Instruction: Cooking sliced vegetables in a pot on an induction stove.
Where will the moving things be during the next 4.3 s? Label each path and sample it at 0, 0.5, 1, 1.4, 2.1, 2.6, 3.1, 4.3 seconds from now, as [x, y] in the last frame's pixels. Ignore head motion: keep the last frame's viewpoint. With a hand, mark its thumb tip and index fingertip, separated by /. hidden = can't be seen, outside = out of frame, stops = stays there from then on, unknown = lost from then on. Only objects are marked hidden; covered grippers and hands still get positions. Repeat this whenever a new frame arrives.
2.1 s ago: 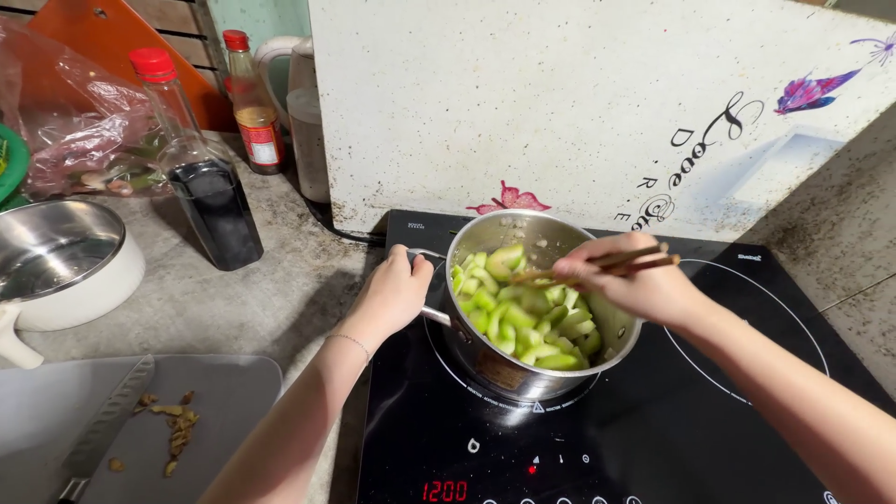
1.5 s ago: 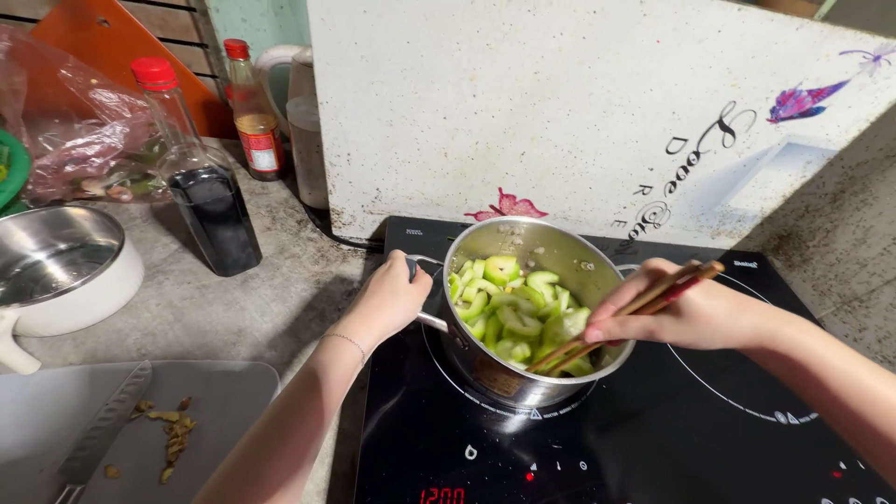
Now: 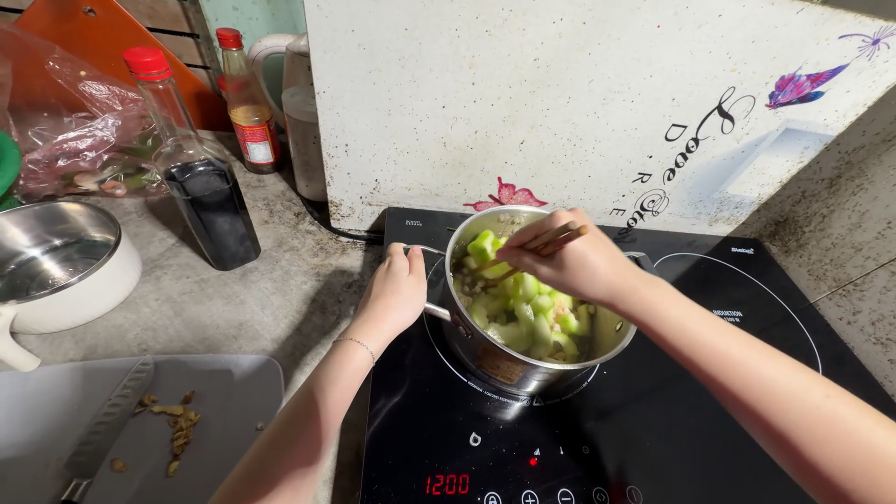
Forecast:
pair of wooden chopsticks: [525, 251] [644, 234] [591, 250] [636, 306] [666, 211] [556, 249] [629, 321] [654, 296]
right hand: [507, 261]/[503, 253] [623, 243]/[614, 234] [560, 274]/[551, 277] [589, 329]/[574, 328] [627, 211]/[621, 204] [532, 254]/[527, 260] [588, 342]/[574, 343] [612, 304]/[601, 310]

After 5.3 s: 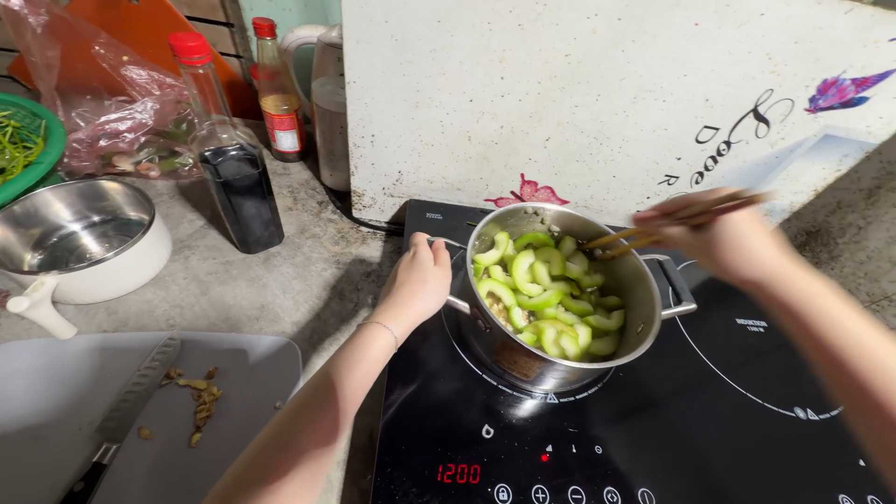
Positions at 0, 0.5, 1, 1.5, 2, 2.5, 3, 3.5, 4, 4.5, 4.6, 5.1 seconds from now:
pair of wooden chopsticks: [672, 224] [682, 266] [622, 241] [680, 209] [663, 246] [610, 230] [688, 239] [603, 149] [630, 162] [656, 221] [663, 233] [680, 235]
right hand: [648, 236]/[637, 224] [650, 284]/[638, 281] [598, 249]/[589, 246] [650, 205]/[659, 208] [645, 226]/[642, 240] [595, 223]/[595, 225] [691, 263]/[671, 239] [604, 147]/[607, 147] [629, 156]/[625, 150] [652, 210]/[652, 208] [660, 223]/[655, 219] [675, 233]/[667, 225]

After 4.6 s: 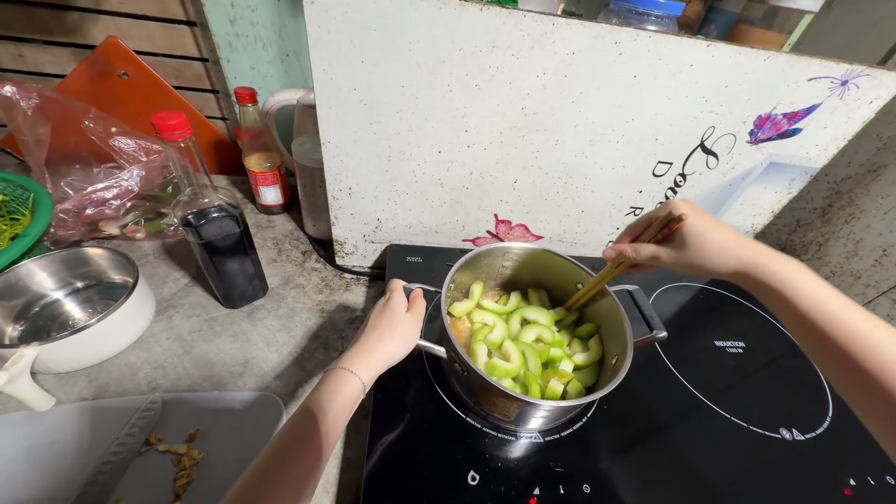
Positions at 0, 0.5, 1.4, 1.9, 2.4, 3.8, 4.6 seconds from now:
pair of wooden chopsticks: [622, 263] [635, 265] [635, 269] [572, 229] [570, 255] [560, 325] [586, 296]
right hand: [617, 254]/[614, 250] [630, 264]/[623, 256] [618, 271]/[611, 265] [573, 225]/[570, 220] [562, 247]/[559, 252] [544, 339]/[537, 337] [575, 300]/[568, 298]

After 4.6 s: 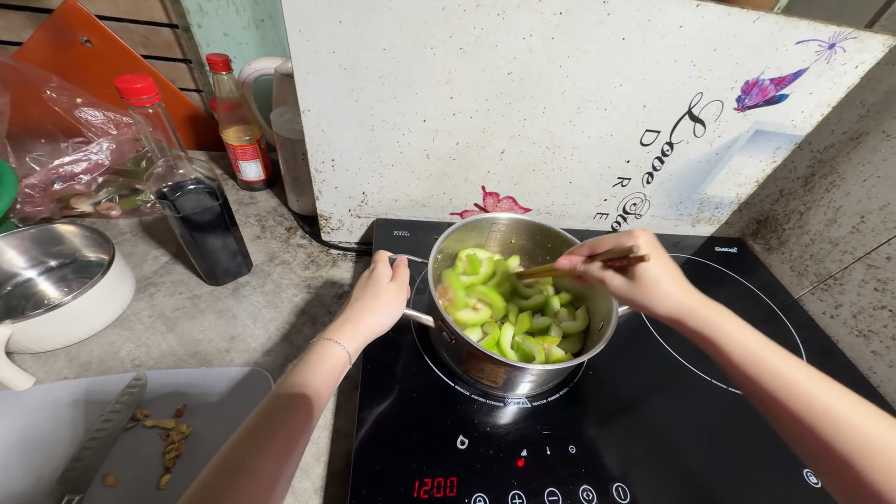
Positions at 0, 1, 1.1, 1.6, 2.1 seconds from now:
pair of wooden chopsticks: [581, 265] [621, 220] [622, 225] [597, 303] [554, 270]
right hand: [570, 269]/[563, 268] [611, 221]/[603, 214] [617, 226]/[607, 216] [587, 299]/[572, 303] [538, 276]/[531, 273]

